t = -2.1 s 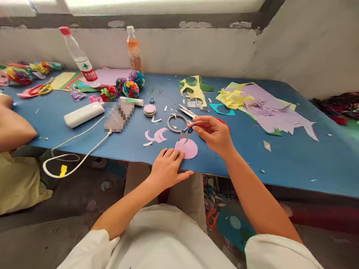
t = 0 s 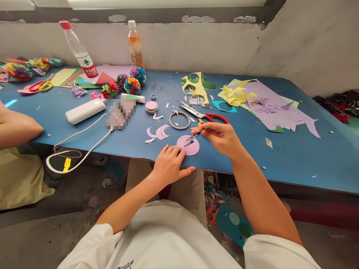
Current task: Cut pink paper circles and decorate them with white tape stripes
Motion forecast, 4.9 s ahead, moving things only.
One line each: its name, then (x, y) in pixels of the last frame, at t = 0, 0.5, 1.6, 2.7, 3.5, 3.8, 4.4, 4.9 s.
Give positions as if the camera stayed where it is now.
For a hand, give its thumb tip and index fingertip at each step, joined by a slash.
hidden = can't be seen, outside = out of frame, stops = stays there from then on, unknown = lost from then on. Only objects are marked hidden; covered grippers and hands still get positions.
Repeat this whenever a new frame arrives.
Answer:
blue and silver drawing compass: (192, 138) (195, 136) (203, 141) (198, 145) (201, 144) (202, 145) (200, 142) (202, 138)
right hand: (199, 131)/(195, 132) (197, 126)/(195, 131) (207, 129)/(202, 132) (202, 139)/(194, 141) (199, 135)/(207, 138) (197, 135)/(210, 140) (199, 132)/(202, 133) (206, 131)/(207, 132)

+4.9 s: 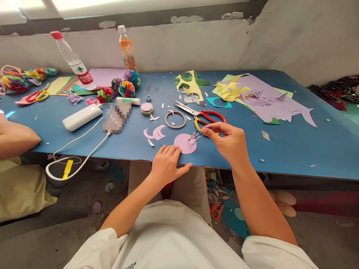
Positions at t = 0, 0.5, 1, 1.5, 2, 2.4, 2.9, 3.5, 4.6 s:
pink paper circles: (185, 143) (185, 143) (185, 143) (187, 145) (186, 142) (187, 143) (190, 139) (192, 142) (166, 97)
blue and silver drawing compass: (197, 135) (195, 144) (245, 110) (242, 129) stops
left hand: (189, 162)/(182, 152) (189, 162)/(182, 152) (185, 154)/(180, 153) (185, 146)/(181, 138) (182, 149)/(177, 139) (182, 147)/(179, 141) (189, 144)/(189, 141) (189, 146)/(188, 146) (166, 102)/(167, 108)
right hand: (200, 128)/(202, 129) (194, 139)/(202, 147) (259, 104)/(260, 102) (203, 141)/(201, 135) (185, 138)/(184, 132) (184, 141)/(184, 136) (186, 139)/(184, 132) (197, 138)/(194, 139) (204, 119)/(207, 118)

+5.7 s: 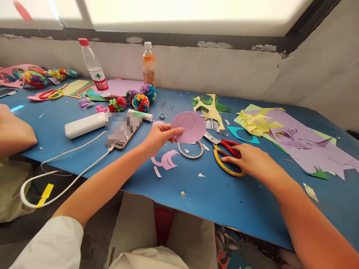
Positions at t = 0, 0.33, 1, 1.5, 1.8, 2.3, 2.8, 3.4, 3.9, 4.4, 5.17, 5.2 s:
pink paper circles: (188, 127) (183, 120) (217, 134) (211, 163) (209, 130) (217, 141) (217, 144) (216, 137) (208, 141) (185, 113) (191, 128) (191, 128)
large scissors with red and yellow handles: (217, 143) (219, 139) (259, 132) (237, 147) (251, 143) (250, 142) (248, 143) (278, 145) (243, 142) (218, 154) (219, 161) (219, 161)
left hand: (184, 128)/(180, 136) (180, 121)/(176, 127) (216, 134)/(210, 138) (207, 159)/(199, 158) (205, 131)/(200, 135) (211, 139)/(204, 143) (214, 145)/(208, 148) (210, 140)/(206, 142) (209, 150)/(205, 150) (195, 123)/(191, 125) (203, 136)/(193, 144) (203, 136)/(193, 144)
right hand: (219, 155)/(233, 159) (222, 147)/(227, 151) (231, 146)/(231, 143) (221, 160)/(226, 151) (239, 153)/(230, 148) (220, 157)/(225, 147) (219, 157)/(221, 142) (231, 151)/(238, 149) (228, 148)/(223, 147) (239, 181)/(203, 158) (228, 169)/(203, 163) (223, 163)/(203, 163)

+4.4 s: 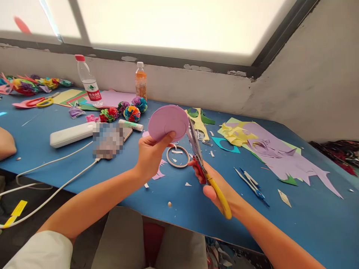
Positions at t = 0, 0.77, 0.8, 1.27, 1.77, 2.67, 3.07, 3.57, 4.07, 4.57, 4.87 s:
pink paper circles: (168, 124) (175, 137) (174, 137) (174, 136) (178, 138) (176, 133) (178, 132) (183, 138) (180, 136) (181, 134) (180, 133)
large scissors with red and yellow handles: (200, 162) (200, 168) (200, 168) (202, 169) (202, 168) (204, 167) (201, 164) (204, 168) stops
left hand: (177, 133)/(174, 135) (184, 145)/(176, 153) (184, 145)/(176, 153) (184, 145)/(177, 152) (185, 148)/(173, 158) (182, 144)/(178, 151) (183, 143)/(177, 152) (184, 149)/(179, 158) (184, 147)/(182, 151) (181, 146)/(178, 149) (179, 144)/(177, 145)
right hand: (214, 187)/(188, 166) (205, 175)/(188, 171) (202, 171)/(188, 171) (193, 162)/(190, 174) unknown

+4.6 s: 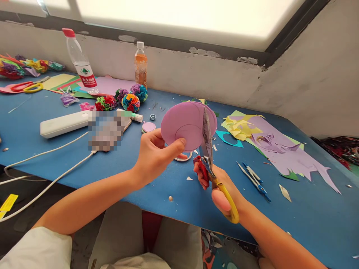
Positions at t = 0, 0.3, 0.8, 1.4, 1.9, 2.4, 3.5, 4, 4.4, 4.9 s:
pink paper circles: (188, 126) (187, 124) (186, 121) (192, 125) (193, 126) (191, 124) (183, 122) (187, 120) (195, 132) (195, 134)
large scissors with red and yellow handles: (209, 166) (207, 165) (206, 164) (207, 165) (208, 168) (206, 167) (201, 167) (202, 167) (204, 171) (204, 171)
left hand: (188, 139)/(184, 142) (186, 137)/(184, 138) (181, 132)/(181, 133) (184, 135)/(182, 140) (184, 137)/(183, 141) (182, 133)/(180, 139) (175, 122)/(171, 130) (183, 127)/(180, 134) (189, 140)/(183, 153) (192, 141)/(181, 158)
right hand: (199, 163)/(195, 172) (197, 166)/(196, 173) (195, 163)/(197, 174) (209, 205)/(191, 170) (196, 179)/(192, 172) (199, 166)/(195, 177) (194, 170)/(196, 182) (193, 173)/(193, 180) (211, 211)/(185, 173) (198, 173)/(185, 174)

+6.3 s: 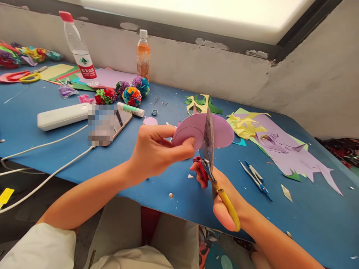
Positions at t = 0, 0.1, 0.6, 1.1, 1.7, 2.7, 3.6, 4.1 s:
pink paper circles: (203, 132) (202, 133) (202, 132) (202, 132) (201, 133) (201, 133) (193, 135) (186, 133)
large scissors with red and yellow handles: (209, 170) (210, 170) (209, 169) (209, 169) (209, 167) (209, 167) (206, 165) (204, 165)
left hand: (194, 139)/(177, 154) (192, 139)/(175, 154) (191, 140)/(177, 153) (191, 139)/(176, 152) (193, 139)/(179, 152) (192, 139)/(181, 152) (189, 140)/(178, 148) (182, 136)/(177, 143)
right hand: (205, 222)/(193, 172) (209, 224)/(195, 171) (216, 223)/(194, 173) (221, 203)/(196, 172) (219, 208)/(196, 173) (218, 215)/(194, 173) (201, 167)/(198, 179) (193, 179)/(198, 181)

